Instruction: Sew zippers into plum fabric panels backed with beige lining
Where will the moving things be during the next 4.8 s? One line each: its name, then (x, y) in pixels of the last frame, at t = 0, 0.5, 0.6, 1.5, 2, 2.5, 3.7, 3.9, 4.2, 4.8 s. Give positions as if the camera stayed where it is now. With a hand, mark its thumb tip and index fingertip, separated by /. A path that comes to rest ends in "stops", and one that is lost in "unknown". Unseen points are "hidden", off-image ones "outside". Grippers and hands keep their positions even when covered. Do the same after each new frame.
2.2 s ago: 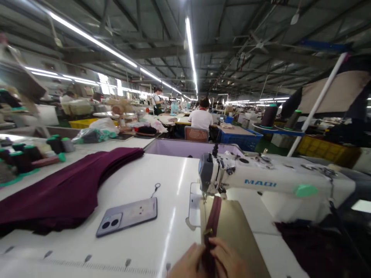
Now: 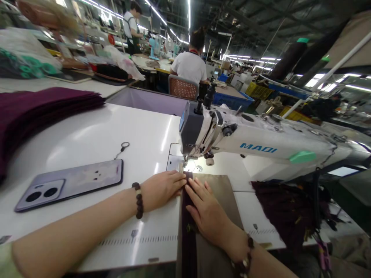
beige lining piece: (213, 219) (214, 215) (213, 213) (213, 210) (216, 212) (214, 212) (212, 210) (214, 197) (210, 186) (212, 183)
plum zipper with brass slider: (188, 224) (188, 222) (191, 220) (192, 206) (193, 207) (192, 208) (190, 209) (190, 207) (189, 195) (188, 191)
plum fabric panel with slit: (26, 107) (26, 107) (26, 107) (26, 107) (26, 107) (26, 107) (26, 107) (26, 107) outside outside
left hand: (182, 191)/(187, 183) (184, 198)/(188, 184) (185, 199)/(189, 182) (182, 197)/(187, 187) (194, 261)/(199, 251) (190, 258)/(197, 252) (163, 242)/(172, 239) (67, 150)/(73, 140) (3, 141)/outside outside
right hand: (191, 205)/(185, 187) (191, 205)/(186, 185) (192, 202)/(187, 183) (192, 188)/(187, 172) (192, 189)/(187, 174) (192, 187)/(186, 172) (191, 187)/(186, 172) (190, 188)/(185, 174) stops

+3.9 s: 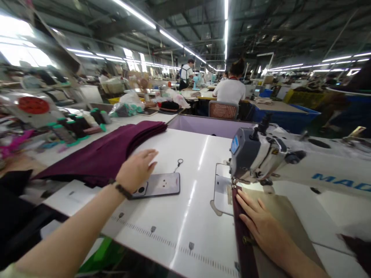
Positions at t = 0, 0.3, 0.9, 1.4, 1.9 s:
beige lining piece: (275, 236) (268, 219) (270, 216) (278, 233) (284, 257)
plum zipper with brass slider: (243, 238) (241, 223) (239, 217) (241, 231) (246, 237)
plum fabric panel with slit: (107, 148) (97, 147) (105, 148) (187, 198) (193, 206)
left hand: (155, 161)/(157, 155) (127, 153)/(122, 151) (120, 129)/(121, 132) (213, 199)/(213, 198) outside/(222, 237)

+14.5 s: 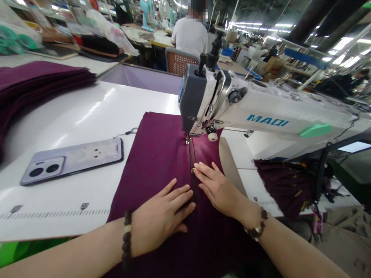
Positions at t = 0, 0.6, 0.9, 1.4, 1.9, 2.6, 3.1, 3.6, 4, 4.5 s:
beige lining piece: (229, 164) (227, 159) (226, 155) (225, 150) (224, 146) stops
plum zipper with brass slider: (192, 171) (193, 163) (192, 157) (191, 153) (191, 147) stops
plum fabric panel with slit: (175, 189) (176, 182) (175, 176) (172, 167) (172, 159) (172, 153) (172, 153) (172, 154) (172, 153) (171, 149)
left hand: (190, 228)/(196, 207) (188, 212)/(194, 196) (187, 200)/(193, 186) (185, 181)/(191, 172) (184, 169)/(190, 163) (187, 186)/(192, 161) (187, 185)/(191, 164) (186, 186)/(192, 164) (185, 184)/(191, 162) (186, 177)/(191, 157)
right hand: (203, 183)/(193, 171) (200, 176)/(192, 164) (198, 168)/(191, 157) (195, 156)/(190, 146) (194, 148)/(190, 142) (190, 151)/(189, 142) (191, 151)/(190, 142) (192, 149)/(190, 142) (192, 148)/(189, 144) (192, 143)/(190, 145)

